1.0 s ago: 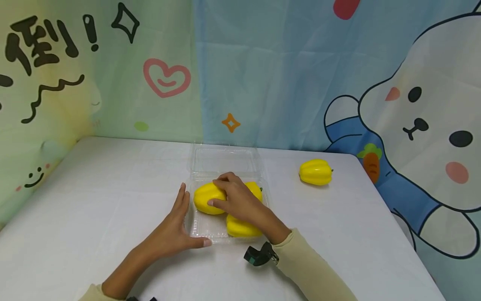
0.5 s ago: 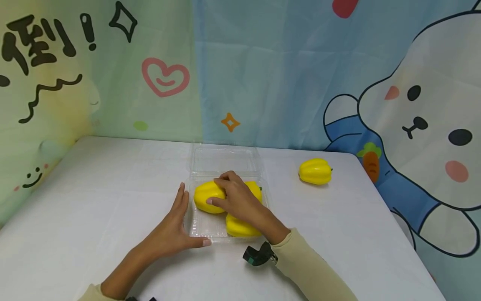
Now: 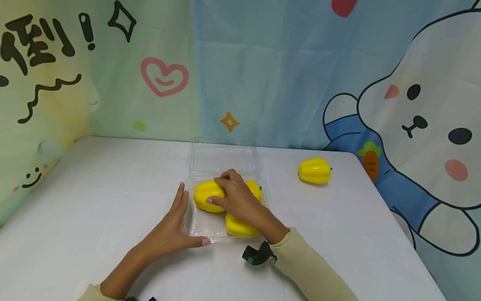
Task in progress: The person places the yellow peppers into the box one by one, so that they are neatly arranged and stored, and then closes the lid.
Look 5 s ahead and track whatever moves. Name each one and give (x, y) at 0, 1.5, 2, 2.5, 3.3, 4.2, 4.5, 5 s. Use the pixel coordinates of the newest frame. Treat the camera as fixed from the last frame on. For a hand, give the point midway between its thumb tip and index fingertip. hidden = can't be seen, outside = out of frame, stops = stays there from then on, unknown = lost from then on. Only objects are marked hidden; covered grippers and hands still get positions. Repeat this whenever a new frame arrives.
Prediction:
right hand: (217, 188) (223, 180) (231, 178) (252, 165) (288, 149) (320, 147) (324, 149) (319, 160)

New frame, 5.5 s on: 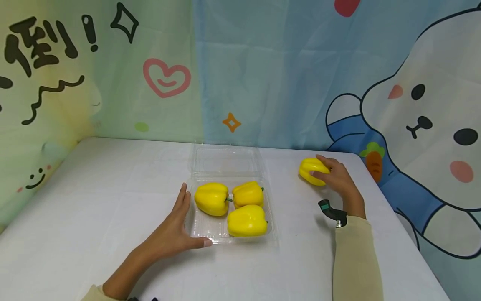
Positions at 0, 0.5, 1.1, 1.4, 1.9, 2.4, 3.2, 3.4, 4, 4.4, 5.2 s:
yellow bell pepper: (314, 171) (314, 171) (313, 171) (309, 172) (302, 175) (294, 171) (276, 169) (271, 172) (252, 178) (237, 185) (207, 207)
right hand: (317, 162) (318, 162) (316, 161) (312, 163) (305, 166) (297, 163) (282, 162) (277, 165) (260, 170) (245, 177) (215, 198)

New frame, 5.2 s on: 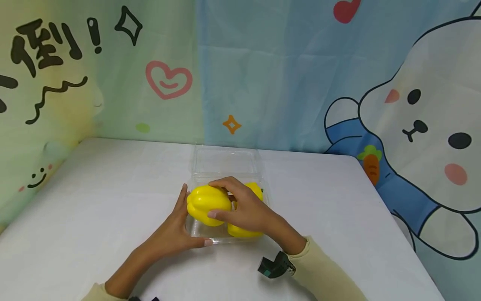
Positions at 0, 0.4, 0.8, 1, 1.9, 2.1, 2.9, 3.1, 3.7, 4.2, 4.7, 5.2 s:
yellow bell pepper: (209, 205) (205, 214) (208, 218) stops
right hand: (216, 198) (210, 207) (210, 213) (210, 214) (211, 208) (213, 211) (214, 215) (216, 214) (218, 216) (219, 216) (218, 215) (219, 212)

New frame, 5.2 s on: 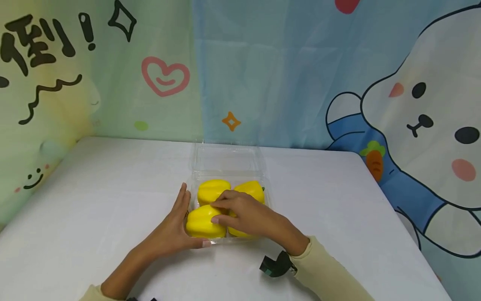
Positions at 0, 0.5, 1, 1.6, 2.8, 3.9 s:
right hand: (218, 212) (227, 199) (248, 175) (269, 161) (268, 166) (272, 153)

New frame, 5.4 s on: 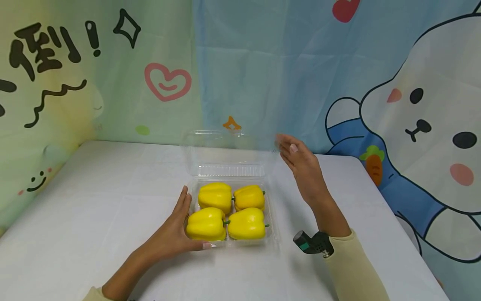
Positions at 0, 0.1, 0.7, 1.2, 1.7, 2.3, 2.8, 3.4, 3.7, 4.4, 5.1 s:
clear plastic clamshell box: (229, 194) (229, 194) (229, 199) (229, 202) (228, 206) (228, 208) stops
left hand: (207, 215) (207, 215) (195, 198) (186, 192) (184, 194) (193, 207) (200, 219) (196, 217) (192, 221) (193, 236) (193, 238)
right hand: (290, 141) (291, 140) (287, 151) (284, 166) (286, 190) (280, 210) (279, 217) stops

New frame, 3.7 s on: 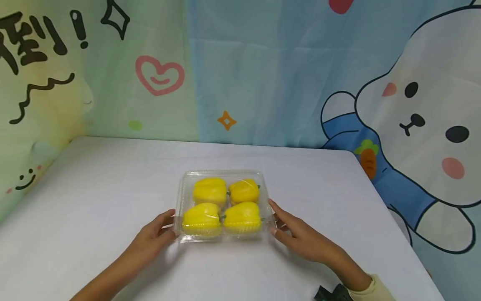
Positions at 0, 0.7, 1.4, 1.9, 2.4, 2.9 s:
left hand: (187, 218) (188, 233) stops

